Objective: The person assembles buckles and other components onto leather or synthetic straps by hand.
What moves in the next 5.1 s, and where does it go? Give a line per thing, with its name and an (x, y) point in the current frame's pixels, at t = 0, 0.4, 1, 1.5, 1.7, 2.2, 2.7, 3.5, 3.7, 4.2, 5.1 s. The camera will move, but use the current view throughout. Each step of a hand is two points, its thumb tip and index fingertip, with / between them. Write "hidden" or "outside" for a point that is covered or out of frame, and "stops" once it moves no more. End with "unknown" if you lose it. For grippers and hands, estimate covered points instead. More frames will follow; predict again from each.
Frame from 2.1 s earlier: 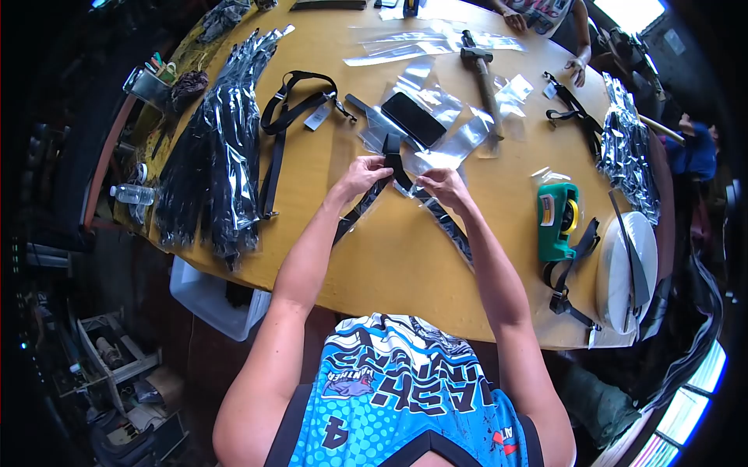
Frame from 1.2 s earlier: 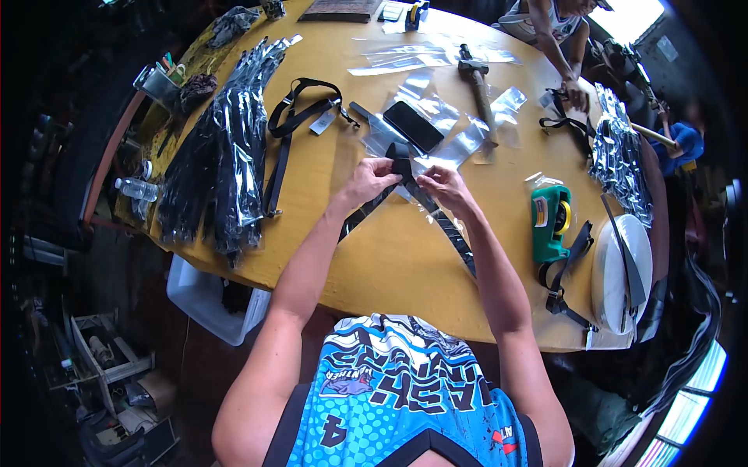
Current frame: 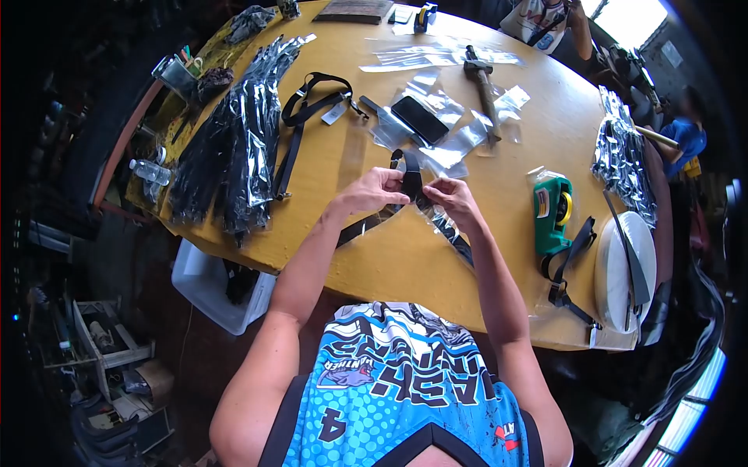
black Y-shaped strap in clear plastic sleeves: (413, 189) (414, 194) (419, 199) (417, 201) (420, 202) (423, 205) (422, 202) (425, 202) stops
left hand: (409, 198)/(414, 185) (414, 206)/(413, 193) (412, 199)/(408, 194) (411, 202)/(412, 196) (412, 201)/(414, 196) (413, 201)/(417, 199) (413, 192)/(413, 191) (415, 194)/(415, 194) (415, 196)/(416, 195) (419, 203)/(420, 200) (426, 216)/(422, 209)
right hand: (425, 188)/(424, 191) (418, 197)/(417, 201) (424, 200)/(423, 203) (425, 205)/(423, 201) (426, 217)/(427, 210) (428, 230)/(426, 212) (429, 225)/(435, 201) (430, 212)/(432, 214) (426, 213)/(428, 214) (432, 210)/(431, 211) (431, 206)/(428, 207)

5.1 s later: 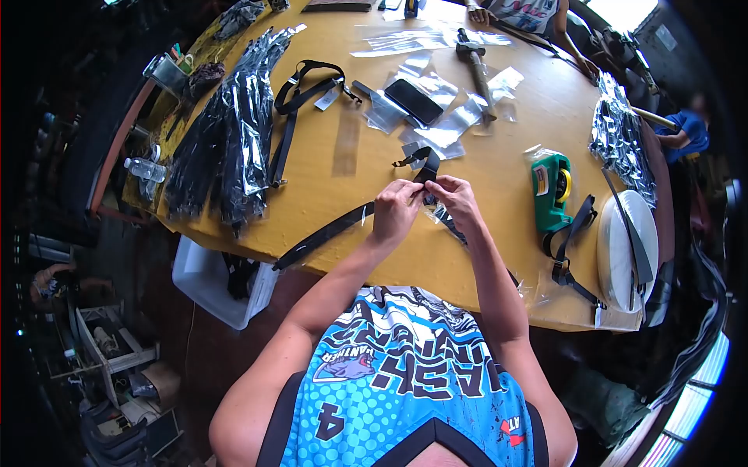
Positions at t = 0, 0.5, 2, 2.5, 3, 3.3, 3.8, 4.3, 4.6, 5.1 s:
left hand: (424, 193)/(419, 186) (419, 191)/(416, 183) (417, 192)/(417, 180) (421, 195)/(409, 167) (424, 192)/(413, 170) (422, 192)/(419, 182) (416, 187)/(410, 177) (419, 184)/(413, 183) (424, 201)/(420, 195) (421, 197)/(416, 190)

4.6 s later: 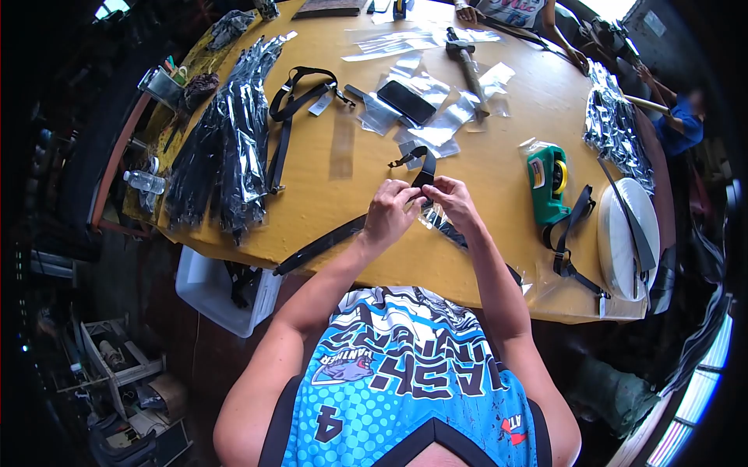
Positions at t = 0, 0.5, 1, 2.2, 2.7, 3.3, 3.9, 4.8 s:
left hand: (420, 199)/(416, 193) (417, 195)/(411, 189) (418, 197)/(404, 177) (415, 196)/(406, 181) (412, 188)/(404, 173) (420, 189)/(408, 172) (429, 190)/(417, 173) (423, 183)/(423, 175)
right hand: (425, 186)/(425, 189) (425, 190)/(424, 190) (422, 192)/(420, 191) (564, 202)/(563, 206) (564, 214)/(561, 221) (492, 206)/(490, 198) (438, 185)/(441, 166) (430, 184)/(429, 183)

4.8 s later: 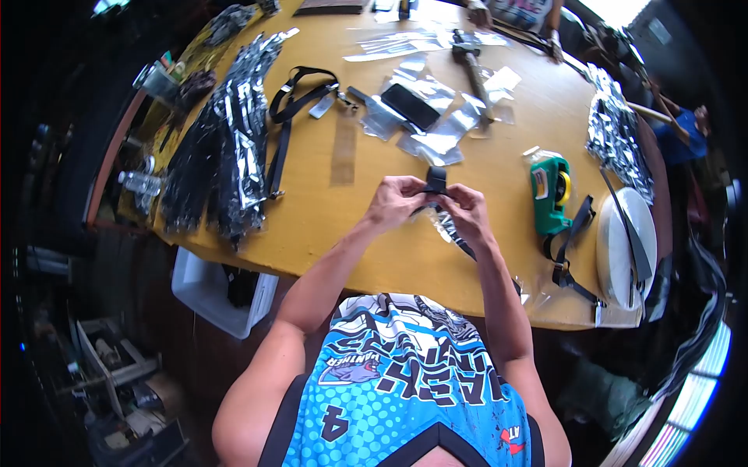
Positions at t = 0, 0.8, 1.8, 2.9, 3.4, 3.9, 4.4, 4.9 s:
black Y-shaped strap in clear plastic sleeves: (434, 195) (438, 178) (451, 154) (408, 121) (413, 119) (410, 124) stops
left hand: (431, 197)/(430, 188) (434, 184)/(431, 175) (444, 144)/(423, 113) (398, 206)/(369, 201) (364, 225)/(355, 211) (316, 223)/(307, 215) (408, 128)/(397, 117) (407, 126)/(409, 123)
right hand: (438, 198)/(436, 197) (443, 173)/(438, 161) (461, 194)/(464, 174) (475, 211)/(480, 199) (484, 215)/(486, 197) (480, 252)/(491, 232) (446, 162)/(454, 163) (427, 77)/(434, 84)

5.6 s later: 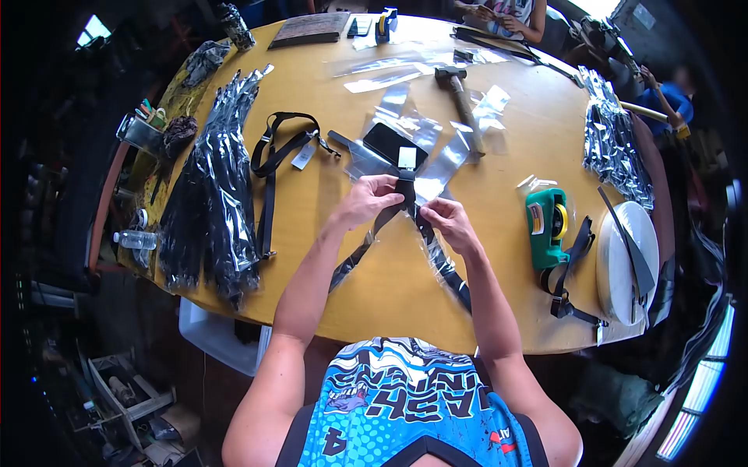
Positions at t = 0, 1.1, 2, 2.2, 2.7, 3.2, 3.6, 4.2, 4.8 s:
black Y-shaped strap in clear plastic sleeves: (407, 196) (431, 249) (419, 249) (420, 250) stops
left hand: (402, 196)/(407, 188) (418, 263)/(424, 249) (412, 245)/(415, 237) (412, 250)/(416, 238) (413, 258)/(416, 243) (417, 267)/(406, 253) (424, 274)/(414, 259) (414, 258)/(412, 255) (411, 258)/(409, 253)
right hand: (421, 211)/(418, 213) (441, 248)/(439, 241) (431, 254)/(426, 252) (429, 254)/(425, 251) (424, 256)/(422, 250) (431, 259)/(427, 253) (431, 250)/(428, 246) (425, 251)/(426, 244) (418, 250)/(423, 243)

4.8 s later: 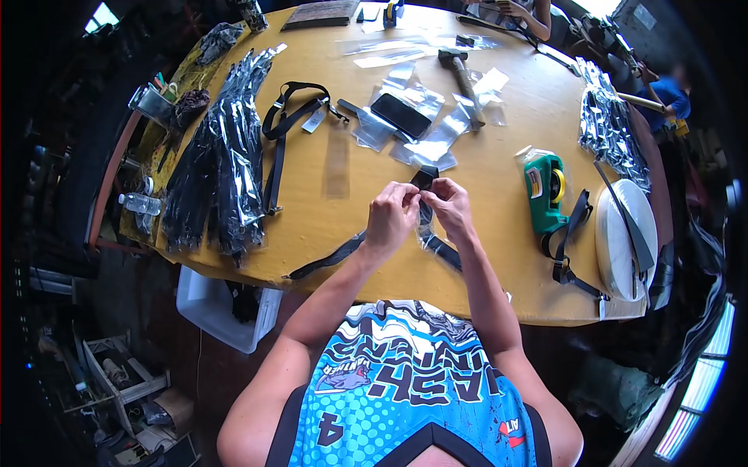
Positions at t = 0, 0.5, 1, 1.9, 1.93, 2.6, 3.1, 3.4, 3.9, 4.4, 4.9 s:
left hand: (415, 197)/(414, 191) (409, 200)/(411, 192) (406, 208)/(413, 198) (412, 198)/(398, 171) (412, 198)/(400, 173) (412, 197)/(407, 194) (410, 198)/(408, 194) (410, 197)/(407, 193) (418, 195)/(413, 192) (425, 200)/(419, 199) (424, 205)/(422, 199)
right hand: (422, 191)/(427, 187) (416, 189)/(421, 186) (416, 189)/(421, 188) (414, 191)/(415, 185) (415, 190)/(415, 184) (549, 186)/(551, 188) (562, 213)/(560, 214) (567, 221)/(565, 227) (556, 232)/(557, 234) (436, 194)/(433, 169) (433, 192)/(432, 176)

